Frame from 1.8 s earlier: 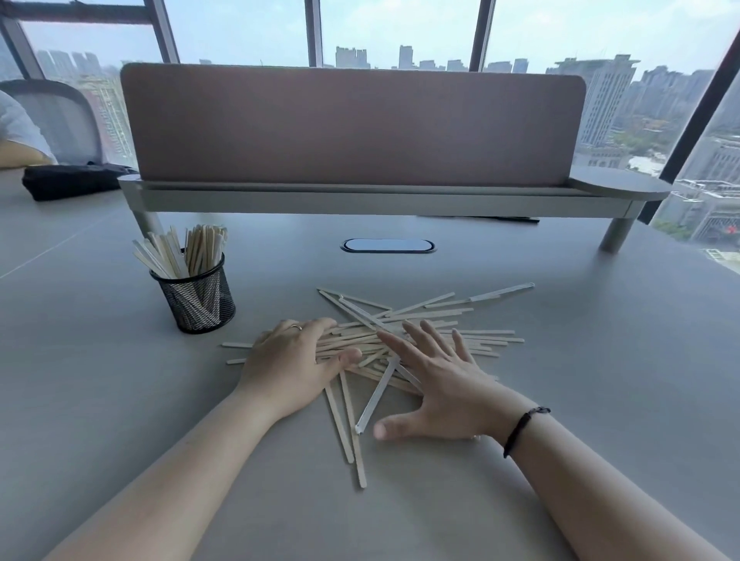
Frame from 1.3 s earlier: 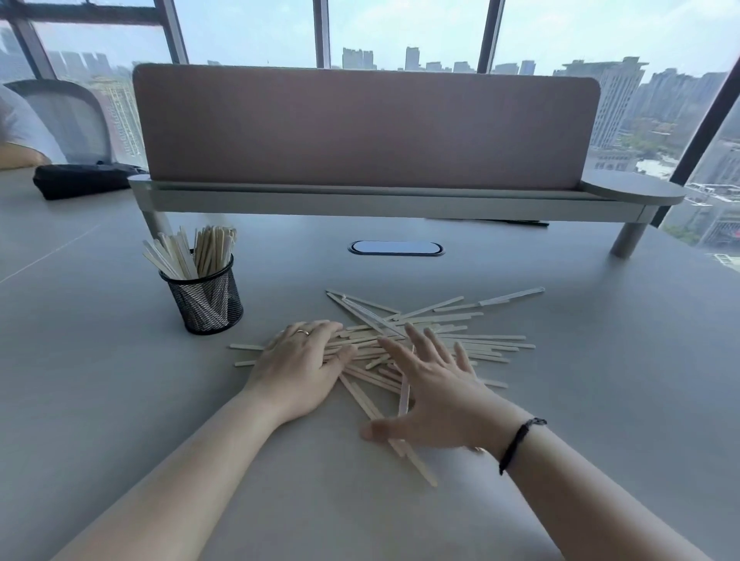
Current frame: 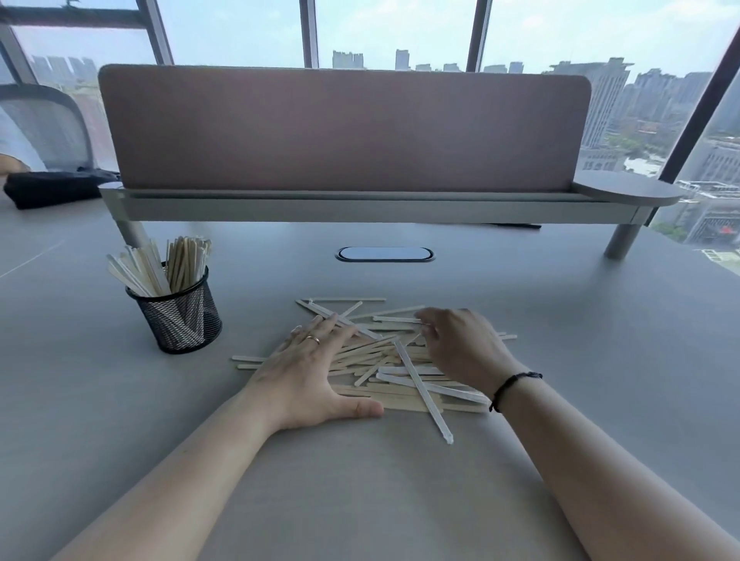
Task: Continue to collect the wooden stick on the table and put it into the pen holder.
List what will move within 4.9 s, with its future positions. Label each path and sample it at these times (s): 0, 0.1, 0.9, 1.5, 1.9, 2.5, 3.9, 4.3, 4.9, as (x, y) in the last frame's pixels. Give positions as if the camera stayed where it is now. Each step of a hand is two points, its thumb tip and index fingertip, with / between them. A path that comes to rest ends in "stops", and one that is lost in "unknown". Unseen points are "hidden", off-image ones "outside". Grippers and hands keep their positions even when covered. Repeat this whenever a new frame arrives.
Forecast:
bunch of wooden sticks: (422, 364) (423, 366) (414, 378) (429, 372) (428, 372) (432, 363) (433, 334) (445, 324) (442, 314)
bunch of wooden sticks: (333, 359) (332, 359) (327, 371) (337, 379) (336, 380) (332, 376) (339, 373) (343, 367) (337, 353)
left hand: (383, 408)/(361, 318) (384, 411)/(361, 320) (380, 408)/(350, 330) (376, 402)/(353, 342) (376, 396)/(354, 361) (374, 388)/(333, 298) (354, 358)/(349, 348) (332, 350)/(342, 342) (353, 343)/(346, 338)
right hand: (431, 323)/(421, 321) (409, 330)/(397, 324) (361, 341)/(351, 335) (398, 412)/(408, 343) (386, 399)/(411, 372) (396, 356)/(430, 358) (390, 322)/(441, 346) (406, 305)/(458, 335) (411, 289)/(450, 325)

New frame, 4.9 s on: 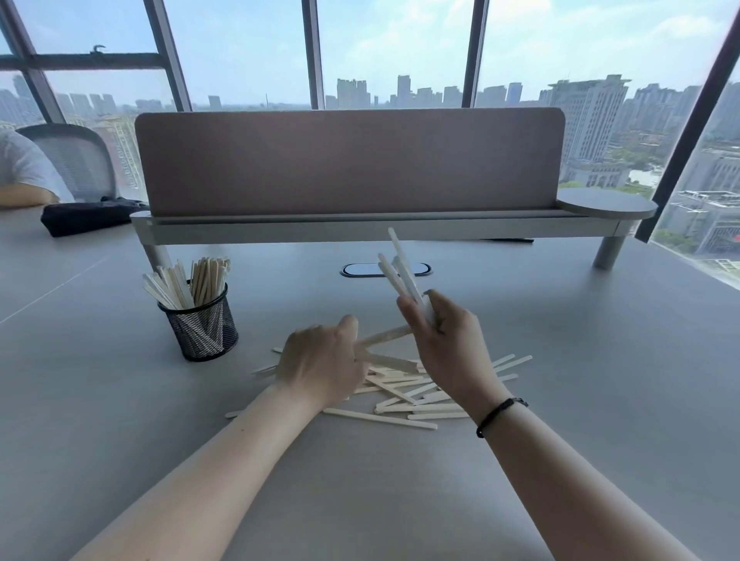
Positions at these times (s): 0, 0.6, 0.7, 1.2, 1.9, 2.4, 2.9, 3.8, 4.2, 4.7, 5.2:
bunch of wooden sticks: (430, 318) (414, 330) (408, 344) (399, 384) (399, 387) (395, 392) (242, 322) (179, 280) (186, 279) hidden hidden
bunch of wooden sticks: (341, 356) (322, 335) (322, 352) (334, 386) (324, 382) (314, 389) (158, 313) (123, 268) (139, 269) (184, 285) (194, 289)
left hand: (355, 347)/(348, 343) (357, 301)/(335, 351) (360, 323)/(332, 368) (371, 340)/(363, 383) (368, 335)/(340, 363) (345, 325)/(315, 374) (171, 254)/(149, 297) (86, 220)/(98, 253) (111, 224)/(115, 250) (182, 248)/(195, 248) (197, 252)/(205, 251)
right hand: (402, 297)/(438, 328) (385, 292)/(410, 352) (375, 310)/(402, 363) (363, 336)/(393, 382) (371, 325)/(395, 377) (361, 333)/(402, 379) (225, 265)/(255, 301) (171, 239)/(191, 262) (191, 248)/(183, 220) (260, 351)/(251, 332) (245, 387)/(272, 339)

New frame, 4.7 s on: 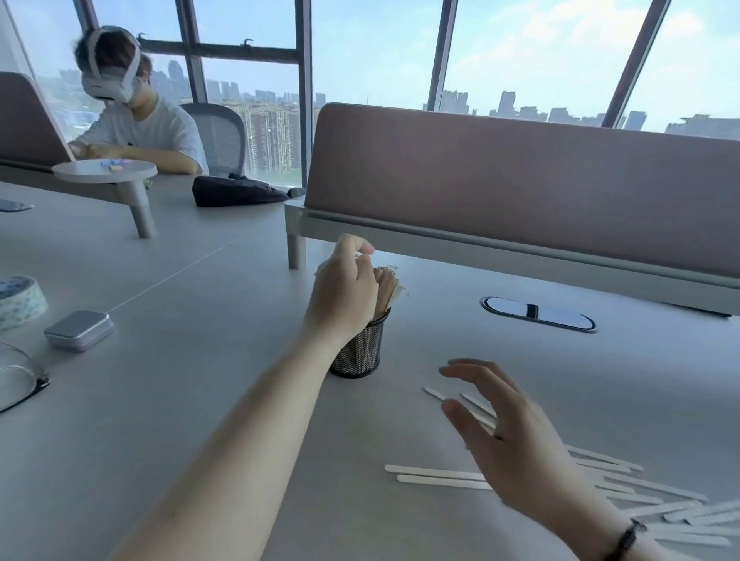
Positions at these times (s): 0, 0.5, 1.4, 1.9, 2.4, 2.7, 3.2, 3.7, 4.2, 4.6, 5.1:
bunch of wooden sticks: hidden hidden (534, 464) (526, 462) (520, 466) (521, 465) (513, 463) (486, 455) (521, 375) (538, 453) (512, 449)
bunch of wooden sticks: hidden hidden (685, 534) (648, 503) (644, 503) (635, 497) (651, 502) (671, 511) outside (718, 494) (663, 505)
left hand: (361, 254)/(372, 256) (379, 263)/(374, 260) (541, 498)/(532, 432) (532, 474)/(536, 442) (536, 469)/(534, 463) (518, 463)/(534, 457) (560, 491)/(540, 459) (539, 476)/(529, 465) (564, 369)/(501, 417) (588, 414)/(544, 469) (558, 404)/(510, 441)
right hand: (447, 404)/(437, 377) (423, 445)/(438, 381) outside/(646, 460) (605, 530)/(595, 430) (589, 517)/(613, 480) (574, 500)/(602, 480) (576, 485)/(625, 483) (568, 489)/(617, 484) outside (669, 413)/(705, 481) (592, 502)/(592, 485)

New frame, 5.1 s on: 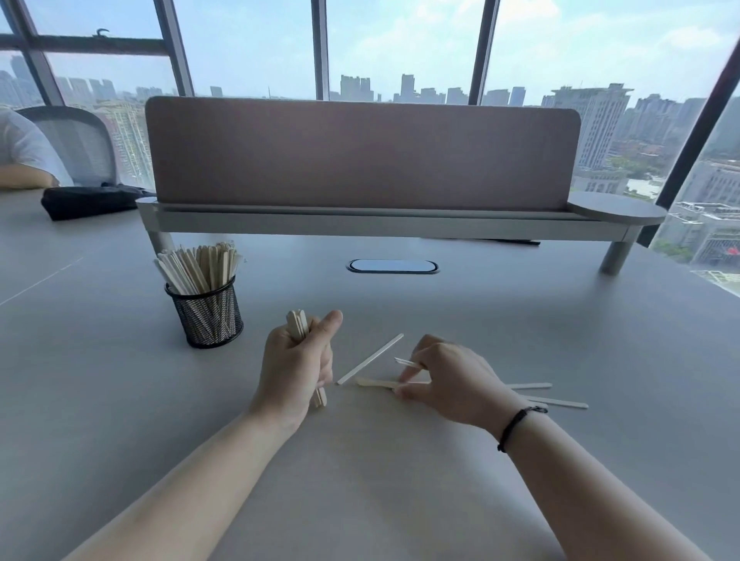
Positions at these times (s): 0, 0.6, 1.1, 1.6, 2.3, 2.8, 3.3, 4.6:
bunch of wooden sticks: (308, 357) (303, 360) (303, 360) (304, 361) (303, 362) (272, 346) (203, 340) (110, 238)
bunch of wooden sticks: (439, 376) (424, 385) (426, 381) (413, 355) (407, 360) (392, 367) (210, 229) hidden
left hand: (340, 317)/(305, 352) (334, 319)/(302, 359) (333, 319)/(299, 358) (332, 318)/(298, 358) (337, 327)/(309, 360) (299, 298)/(262, 338) (220, 289)/(193, 333) (16, 169)/(91, 234)
right hand: (392, 388)/(400, 378) (392, 380)/(395, 377) (404, 381)/(394, 380) (393, 349)/(399, 347) (372, 321)/(406, 350) (365, 316)/(398, 352) (196, 167)/(216, 212) (241, 352)/(228, 347)

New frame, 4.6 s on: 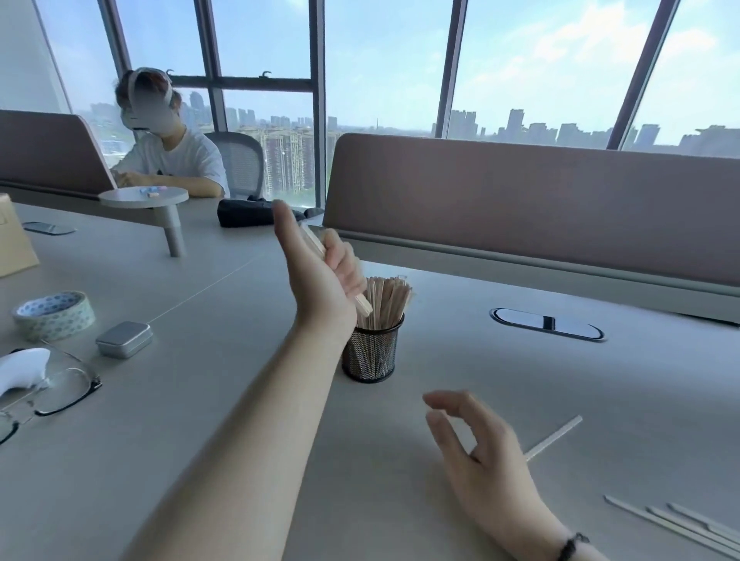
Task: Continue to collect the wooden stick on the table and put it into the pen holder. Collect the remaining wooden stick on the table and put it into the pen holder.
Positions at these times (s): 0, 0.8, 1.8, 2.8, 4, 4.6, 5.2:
bunch of wooden sticks: (336, 272) (382, 303) hidden hidden hidden hidden hidden
few wooden sticks: (548, 443) (548, 443) (565, 472) (589, 500) (506, 399) (529, 445) (507, 454)
few wooden sticks: (682, 527) (682, 527) (578, 467) (571, 477) (588, 457) (639, 415) (576, 456)
left hand: (285, 203)/(319, 265) (402, 272)/(412, 262) (549, 453)/(552, 463) (603, 512)/(593, 512) (525, 400)/(540, 426) (569, 405)/(522, 450) (507, 359)/(485, 420)
right hand: (428, 409)/(420, 402) (440, 436)/(436, 421) (690, 531)/(702, 531) (667, 541)/(670, 536) (688, 510)/(681, 520) outside (685, 397)/(695, 483)

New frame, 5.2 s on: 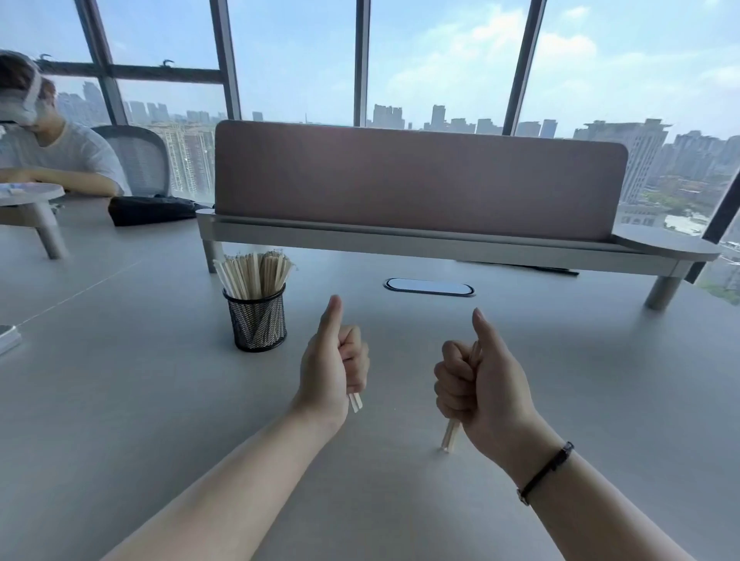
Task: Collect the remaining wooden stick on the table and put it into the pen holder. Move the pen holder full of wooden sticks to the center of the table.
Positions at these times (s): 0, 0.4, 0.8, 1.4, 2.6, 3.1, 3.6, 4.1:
black mesh pen holder: (257, 319) (257, 319) (257, 319) (257, 319) (257, 319) (257, 319) (257, 319) (305, 333)
few wooden sticks: (346, 376) (262, 349) (233, 347) (228, 347) (244, 271) hidden hidden hidden
few wooden sticks: (462, 396) (352, 360) (246, 246) (249, 273) hidden hidden hidden hidden
left hand: (341, 300)/(332, 354) (251, 295)/(246, 335) (216, 308)/(211, 336) (208, 309)/(205, 335) (239, 240)/(241, 218) (278, 265)/(265, 238) (221, 259)/(238, 263) (239, 294)/(281, 299)
right hand: (471, 312)/(479, 373) (343, 316)/(361, 330) (246, 206)/(230, 199) (230, 285)/(233, 285) (286, 340)/(302, 302) (284, 340)/(299, 300) (282, 342)/(304, 301) (282, 340)/(308, 311)

